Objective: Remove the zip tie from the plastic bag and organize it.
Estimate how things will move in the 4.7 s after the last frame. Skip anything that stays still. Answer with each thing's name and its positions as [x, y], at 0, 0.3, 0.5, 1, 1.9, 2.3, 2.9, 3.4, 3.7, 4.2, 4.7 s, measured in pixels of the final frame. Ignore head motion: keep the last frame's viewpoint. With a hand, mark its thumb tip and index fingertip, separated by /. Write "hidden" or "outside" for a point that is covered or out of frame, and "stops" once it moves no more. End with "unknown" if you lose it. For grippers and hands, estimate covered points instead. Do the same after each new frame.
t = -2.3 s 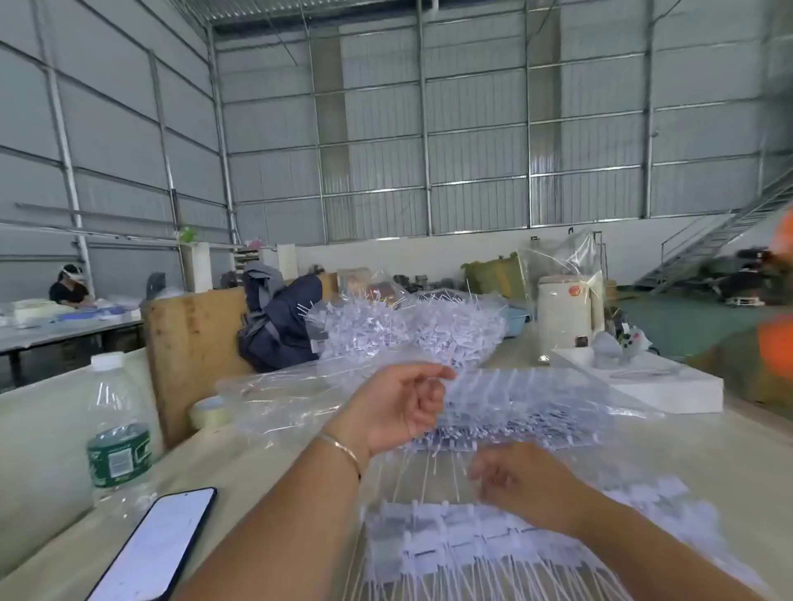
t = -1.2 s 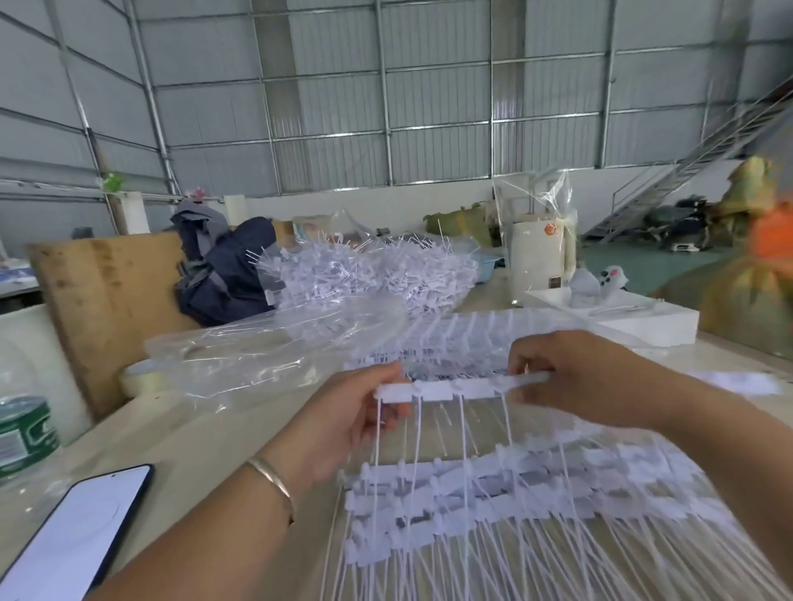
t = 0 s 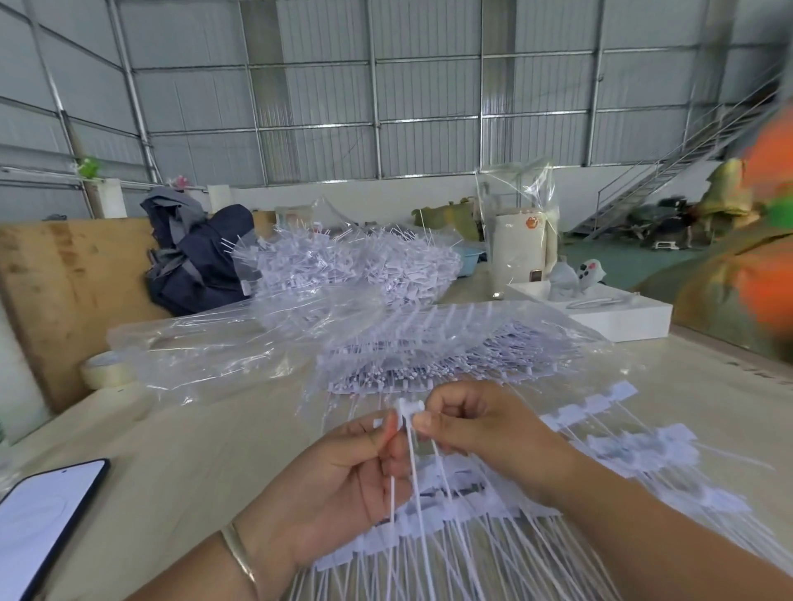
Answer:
strip of white zip ties: [413, 411] [407, 396] [408, 400] [405, 419] [405, 463] [402, 453] [414, 414] [412, 418] [411, 407] [408, 406] [412, 397]
bunch of loose white zip ties: hidden hidden hidden hidden hidden hidden [347, 422] [353, 411] [344, 403] [367, 428] [347, 395]
left hand: [412, 432]/[410, 432] [404, 420]/[396, 415] [380, 400]/[345, 416] [381, 416]/[368, 423] [383, 449]/[366, 458] [367, 418]/[359, 434] [369, 443]/[363, 450] [404, 428]/[396, 435] [390, 420]/[376, 423] [416, 442]/[393, 445] [388, 403]/[381, 418]
right hand: [411, 418]/[429, 438] [419, 404]/[418, 410] [419, 403]/[410, 386] [417, 422]/[409, 409] [413, 447]/[410, 448] [412, 442]/[411, 445] [442, 396]/[438, 412] [436, 402]/[434, 415] [425, 398]/[460, 426] [399, 415]/[413, 435] [425, 382]/[457, 397]

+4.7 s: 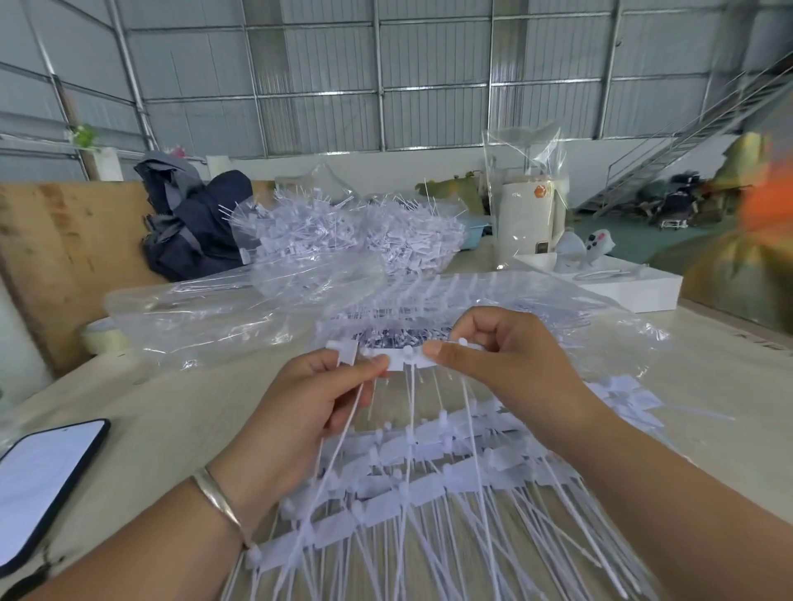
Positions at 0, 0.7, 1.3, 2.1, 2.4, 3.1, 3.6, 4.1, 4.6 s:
strip of white zip ties: [413, 358] [416, 404] [415, 375] [418, 370] [422, 372] [419, 367] [470, 392] [426, 369] [413, 386]
bunch of loose white zip ties: [346, 356] [362, 372] [318, 341] [330, 345] [352, 350] [325, 339] [354, 351] [345, 355] [350, 358]
left hand: [388, 363]/[381, 381] [402, 406]/[392, 410] [376, 352]/[347, 381] [401, 379]/[379, 389] [413, 380]/[397, 389] [397, 363]/[396, 372] [405, 393]/[397, 407] [381, 383]/[384, 375] [389, 361]/[378, 397]
right hand: [426, 343]/[459, 359] [421, 396]/[417, 383] [444, 366]/[442, 373] [431, 359]/[446, 381] [418, 375]/[432, 396] [431, 363]/[416, 350] [465, 366]/[450, 376] [444, 371]/[438, 378] [429, 390]/[428, 393]

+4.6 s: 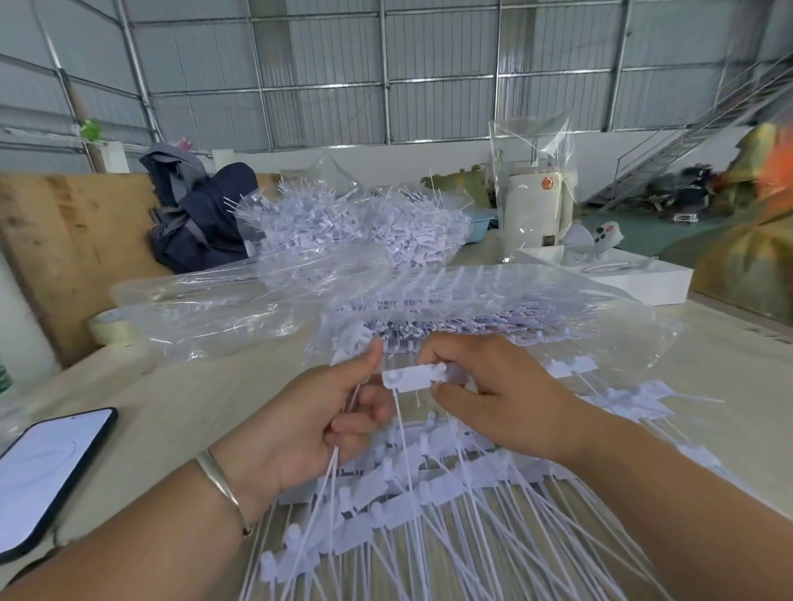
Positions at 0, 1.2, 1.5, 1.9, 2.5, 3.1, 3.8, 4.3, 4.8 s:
strip of white zip ties: [416, 377] [429, 365] [425, 366] [420, 366] [416, 334] [414, 360] [431, 390] [408, 370] [422, 367]
bunch of loose white zip ties: [353, 348] [348, 343] [358, 346] [375, 346] [347, 325] [339, 320] [357, 338] [337, 336] [348, 329]
left hand: [393, 352]/[382, 388] [400, 376]/[391, 375] [409, 387]/[406, 381] [418, 379]/[434, 380] [399, 348]/[377, 369] [387, 365]/[371, 372] [359, 380]/[349, 387] [355, 368]/[361, 361] [402, 363]/[399, 367]
right hand: [433, 381]/[432, 384] [427, 356]/[456, 369] [420, 363]/[446, 390] [416, 367]/[416, 393] [438, 331]/[447, 360] [428, 355]/[435, 355] [436, 364]/[443, 376] [438, 351]/[454, 367] [428, 357]/[441, 366]

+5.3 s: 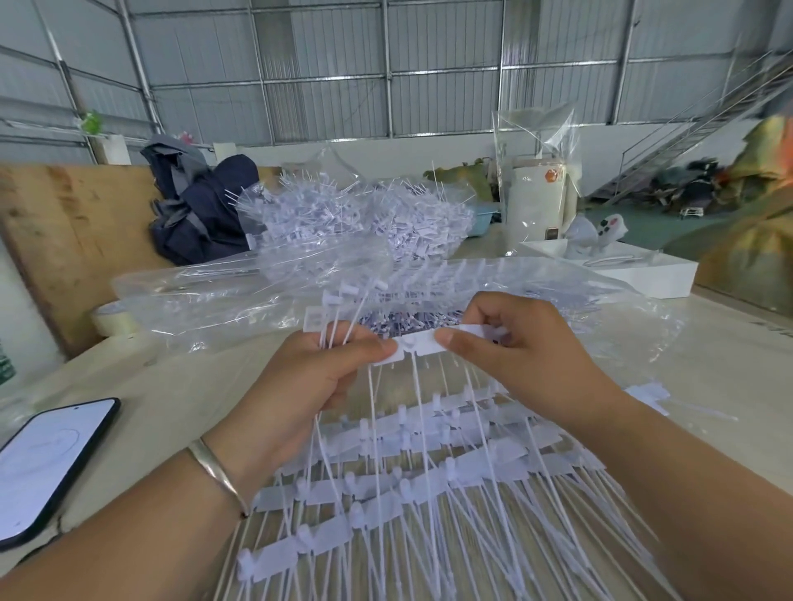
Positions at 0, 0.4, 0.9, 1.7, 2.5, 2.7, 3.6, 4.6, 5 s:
strip of white zip ties: [424, 343] [422, 343] [417, 346] [421, 348] [438, 403] [422, 392] [414, 358] [413, 344] [407, 327]
bunch of loose white zip ties: [337, 315] [341, 316] [365, 328] [349, 327] [393, 365] [385, 354] [341, 329] [341, 315] [361, 317]
left hand: [397, 349]/[383, 352] [395, 339]/[384, 373] [405, 349]/[414, 369] [402, 351]/[365, 368] [415, 415]/[392, 423] [404, 389]/[378, 404] [363, 349]/[351, 380] [392, 351]/[370, 360] [406, 344]/[415, 353]
right hand: [438, 325]/[485, 344] [436, 331]/[488, 353] [422, 337]/[448, 382] [435, 330]/[491, 357] [443, 382]/[477, 404] [432, 378]/[481, 390] [426, 343]/[473, 363] [428, 336]/[467, 357] [411, 335]/[402, 358]

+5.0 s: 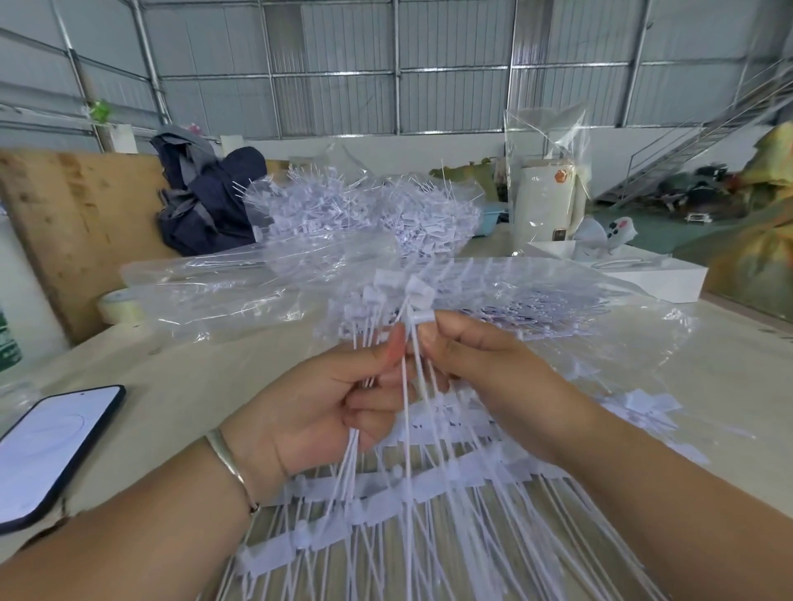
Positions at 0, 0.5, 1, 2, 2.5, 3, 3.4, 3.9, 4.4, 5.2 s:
strip of white zip ties: [419, 322] [422, 322] [425, 339] [421, 402] [440, 344] [420, 369] [427, 359] [433, 350] [424, 354] [433, 347]
bunch of loose white zip ties: [373, 310] [375, 307] [363, 313] [403, 341] [356, 316] [353, 322] [353, 313] [363, 313] [383, 317] [365, 316]
left hand: [418, 338]/[426, 349] [416, 342]/[384, 362] [408, 346]/[383, 378] [397, 386]/[370, 396] [390, 363]/[367, 369] [394, 327]/[390, 363] [410, 355]/[375, 360] [409, 356]/[392, 373] [428, 375]/[384, 385] [418, 359]/[399, 363]
right hand: [423, 330]/[411, 354] [413, 330]/[455, 355] [438, 324]/[498, 349] [432, 375]/[489, 392] [459, 338]/[493, 356] [440, 360]/[456, 377] [445, 338]/[461, 356] [453, 340]/[473, 363] [429, 346]/[460, 388] [447, 339]/[465, 340]

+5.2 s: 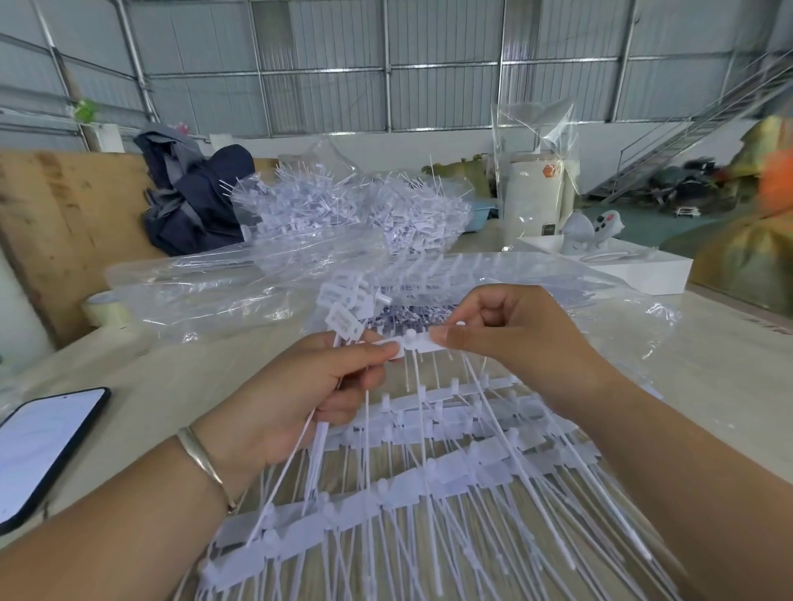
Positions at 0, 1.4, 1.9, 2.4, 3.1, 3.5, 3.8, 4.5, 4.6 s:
strip of white zip ties: [418, 342] [436, 387] [445, 350] [413, 385] [417, 329] [431, 332] [427, 338] stops
bunch of loose white zip ties: [348, 312] [420, 347] [361, 326] [366, 330] [337, 287] [366, 305] [370, 312] [347, 312] [346, 312]
left hand: [402, 354]/[384, 358] [404, 367]/[403, 366] [397, 380]/[385, 372] [393, 347]/[380, 380] [403, 322]/[336, 351] [420, 332]/[392, 371] [423, 336]/[406, 377] [413, 349]/[387, 385] [413, 346]/[384, 385]
right hand: [431, 334]/[449, 334] [443, 376]/[463, 368] [460, 354]/[465, 348] [439, 391]/[425, 384] [436, 341]/[428, 362] [421, 346]/[406, 358] [415, 350]/[406, 363] [436, 338]/[433, 336] [439, 335]/[437, 337]

